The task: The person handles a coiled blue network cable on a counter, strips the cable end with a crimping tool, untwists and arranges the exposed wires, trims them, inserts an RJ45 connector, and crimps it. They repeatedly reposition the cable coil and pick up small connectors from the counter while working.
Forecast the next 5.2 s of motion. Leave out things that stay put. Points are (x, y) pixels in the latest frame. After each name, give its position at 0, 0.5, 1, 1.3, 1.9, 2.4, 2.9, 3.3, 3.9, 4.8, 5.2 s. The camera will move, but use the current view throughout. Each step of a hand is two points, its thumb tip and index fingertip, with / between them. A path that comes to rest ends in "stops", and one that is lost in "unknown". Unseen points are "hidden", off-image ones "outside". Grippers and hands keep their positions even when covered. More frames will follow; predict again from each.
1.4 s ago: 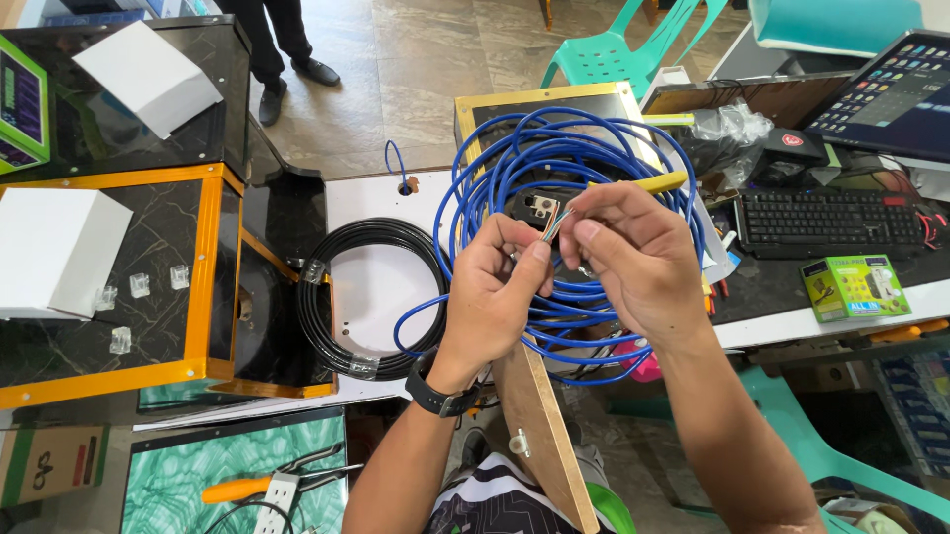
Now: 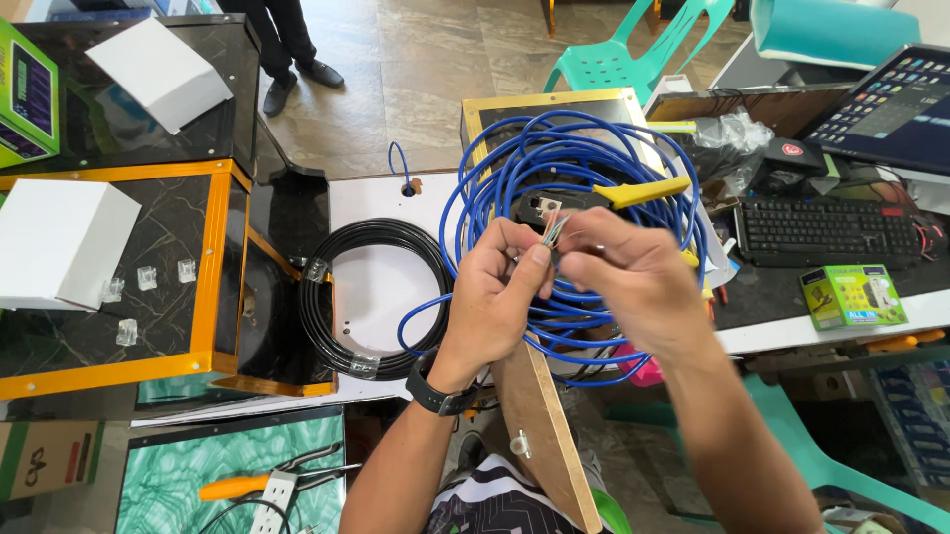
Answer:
right hand: (574, 260)/(558, 238) (557, 225)/(565, 225) (558, 219)/(550, 231) (546, 223)/(553, 230) (557, 223)/(550, 237) (647, 185)/(562, 236) (641, 182)/(567, 233) (585, 230)/(567, 236) (619, 202)/(582, 223) (626, 194)/(579, 230) (625, 194)/(580, 232)

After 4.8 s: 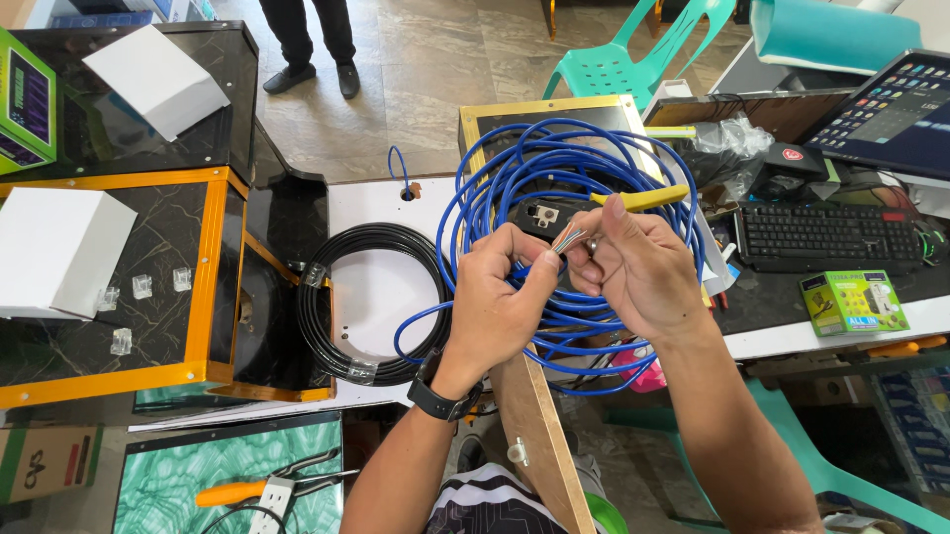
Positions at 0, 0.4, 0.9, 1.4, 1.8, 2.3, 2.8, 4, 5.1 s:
yellow-handled black crimping tool: (597, 214) (597, 214) (597, 214) (599, 232) (656, 168) (597, 227) (586, 244) (579, 235) (573, 248)
right hand: (622, 199)/(575, 234) (621, 199)/(577, 237) (592, 251)/(606, 192) (593, 273)/(591, 195) (649, 179)/(643, 130) (594, 274)/(563, 229) (573, 285)/(558, 250) (554, 262)/(553, 232) (555, 264)/(558, 248)

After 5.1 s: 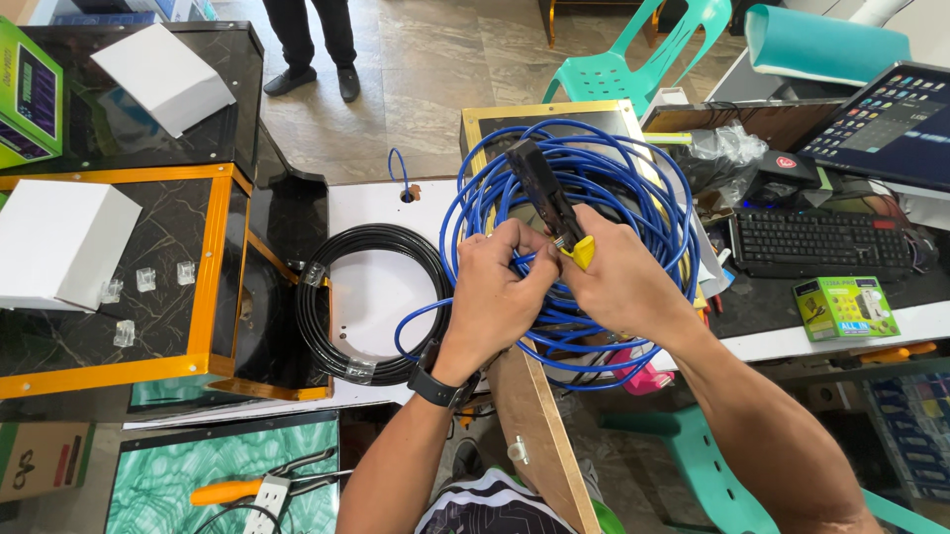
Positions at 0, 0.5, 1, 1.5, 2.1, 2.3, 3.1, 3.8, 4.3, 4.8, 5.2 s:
clear RJ45 connector: (186, 273) (186, 273) (186, 273) (186, 273) (187, 251) (251, 248) (530, 234) (526, 246) (527, 252) (523, 257) (514, 248)
left hand: (554, 252)/(541, 256) (524, 254)/(521, 255) (459, 255)/(464, 257) (372, 281)/(380, 280) (387, 285)/(399, 282) (416, 273)/(426, 273) (504, 271)/(499, 271) (514, 261)/(510, 265) (517, 261)/(485, 234) (515, 268)/(481, 240) (512, 265)/(508, 223)
right hand: (552, 253)/(555, 238) (553, 273)/(570, 193) (372, 214)/(367, 200) (216, 250)/(203, 246) (188, 245)/(173, 238) (268, 210)/(249, 200) (543, 239)/(532, 219) (547, 239)/(528, 224) (544, 246)/(530, 234) (540, 251)/(524, 240) (524, 244)/(509, 230)

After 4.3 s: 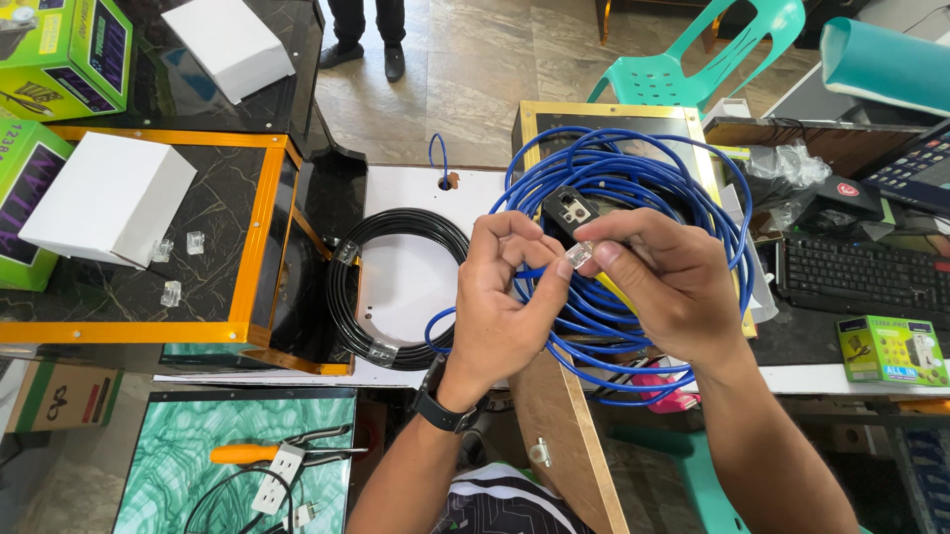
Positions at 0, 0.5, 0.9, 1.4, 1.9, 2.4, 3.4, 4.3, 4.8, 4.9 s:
clear RJ45 connector: (579, 255) (576, 260) (567, 250) (524, 215) (484, 229) (478, 289) hidden hidden hidden hidden
left hand: (569, 263)/(539, 232) (567, 271)/(534, 238) (564, 267)/(563, 224) (515, 221)/(536, 231) (476, 235)/(493, 220) (466, 298)/(468, 284) (490, 310)/(511, 282) (511, 293)/(516, 278) (507, 306)/(514, 297) (512, 309)/(516, 301)
right hand: (599, 251)/(585, 237) (593, 256)/(579, 243) (578, 247)/(565, 231) (531, 300)/(547, 218) (516, 277)/(508, 253) (507, 306)/(491, 285) (525, 296)/(523, 294) (543, 291)/(535, 286) (544, 293)/(542, 293) (547, 295)/(542, 295)

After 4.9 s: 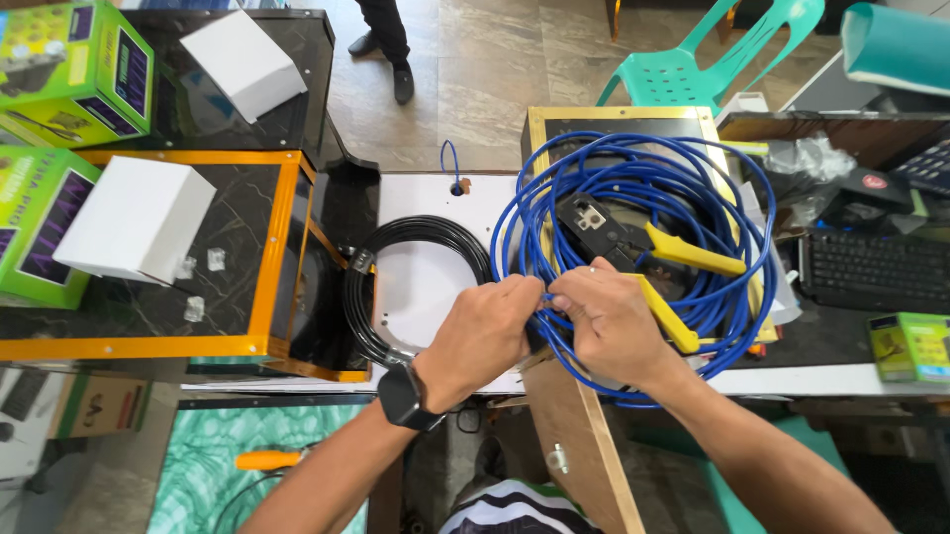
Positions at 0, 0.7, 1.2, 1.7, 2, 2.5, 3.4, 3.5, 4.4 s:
coiled blue network cable: (634, 261) (637, 261) (638, 266) (649, 266) (643, 266) (654, 268) (639, 263) (640, 263) (633, 259)
yellow-handled black crimping tool: (637, 252) (637, 252) (637, 252) (637, 252) (637, 252) (637, 252) (687, 270) (679, 268) (635, 256)
clear RJ45 connector: hidden hidden (608, 289) (651, 310) (662, 206) (568, 183) hidden hidden hidden
left hand: (527, 312)/(531, 305) (521, 305)/(525, 297) (610, 307)/(609, 262) (652, 315)/(666, 278) (636, 259)/(638, 219) (584, 218)/(604, 218) (589, 212)/(592, 212) (578, 210)/(584, 211) (534, 229)/(549, 229)
right hand: (562, 298)/(557, 298) (560, 287)/(553, 287) (600, 296)/(599, 282) (642, 291)/(633, 281) (639, 255)/(634, 238) (629, 320)/(653, 210) (686, 340)/(655, 251) (680, 335)/(644, 248) (645, 299)/(592, 253)

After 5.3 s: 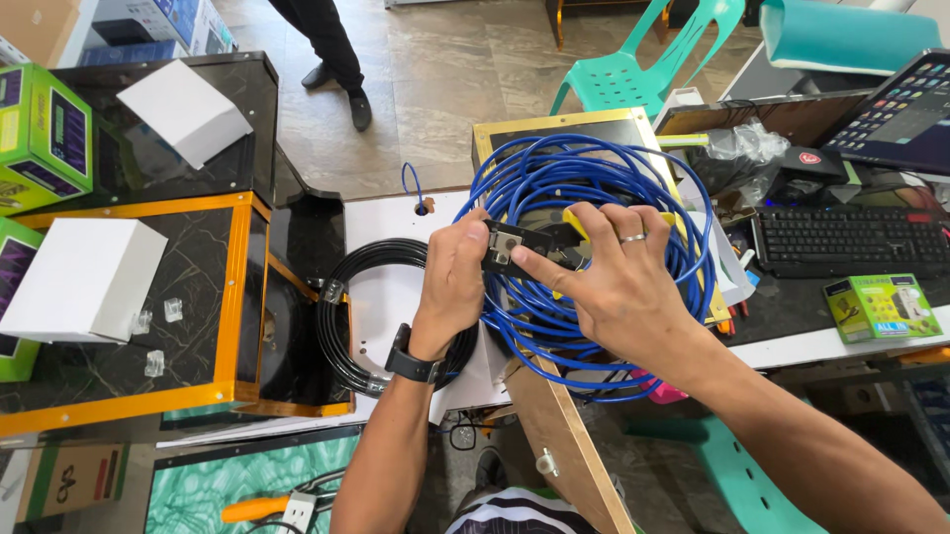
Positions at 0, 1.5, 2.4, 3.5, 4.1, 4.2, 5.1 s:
yellow-handled black crimping tool: (567, 252) (589, 238) (609, 195) (580, 233) (575, 229) (575, 229) (627, 264)
left hand: (477, 221)/(497, 242) (510, 231)/(514, 237) (464, 243)/(479, 229) (405, 352)/(371, 327) (415, 417)/(425, 381) (383, 423)/(398, 389) (553, 311)/(547, 293)
right hand: (578, 279)/(515, 254) (597, 237)/(606, 216) (586, 244)/(605, 154) (561, 266)/(582, 193) (558, 261)/(580, 187) (559, 261)/(581, 188) (704, 225)/(594, 265)

